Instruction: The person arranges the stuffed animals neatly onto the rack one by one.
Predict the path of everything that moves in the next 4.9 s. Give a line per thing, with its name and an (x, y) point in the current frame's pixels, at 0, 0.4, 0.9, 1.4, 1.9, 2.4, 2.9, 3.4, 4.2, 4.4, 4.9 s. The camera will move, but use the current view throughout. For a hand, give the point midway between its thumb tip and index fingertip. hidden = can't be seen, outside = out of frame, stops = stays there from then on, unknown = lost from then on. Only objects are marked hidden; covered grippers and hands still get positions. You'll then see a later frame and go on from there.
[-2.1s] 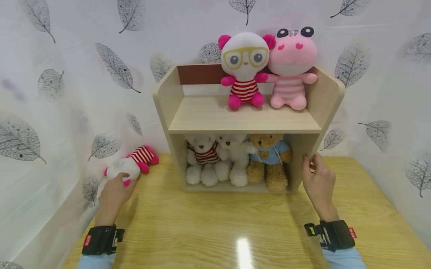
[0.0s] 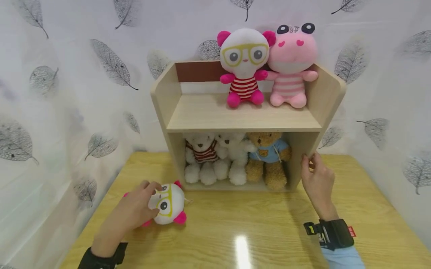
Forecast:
panda plush with yellow glasses and striped shirt: (158, 205) (157, 205) (158, 211) (165, 216) (197, 196) (211, 173) (213, 145) (197, 100) (193, 72) (195, 72) (199, 71)
left hand: (163, 204) (154, 204) (152, 212) (159, 217) (189, 197) (198, 176) (201, 150) (191, 111) (195, 91) (195, 86) (191, 85)

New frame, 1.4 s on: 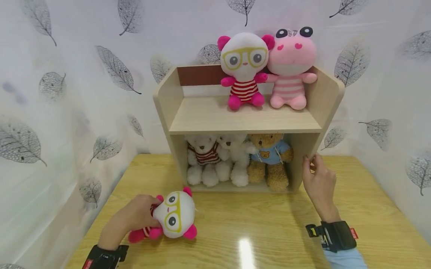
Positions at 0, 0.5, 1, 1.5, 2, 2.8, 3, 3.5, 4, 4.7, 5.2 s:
panda plush with yellow glasses and striped shirt: (168, 216) (198, 196) (211, 173) (213, 145) (197, 103) (194, 76) (196, 76) (199, 75) (206, 78) (196, 74) (198, 74)
left hand: (162, 218) (191, 198) (200, 177) (202, 151) (192, 114) (196, 94) (196, 89) (192, 88) (198, 94) (210, 97) (213, 100)

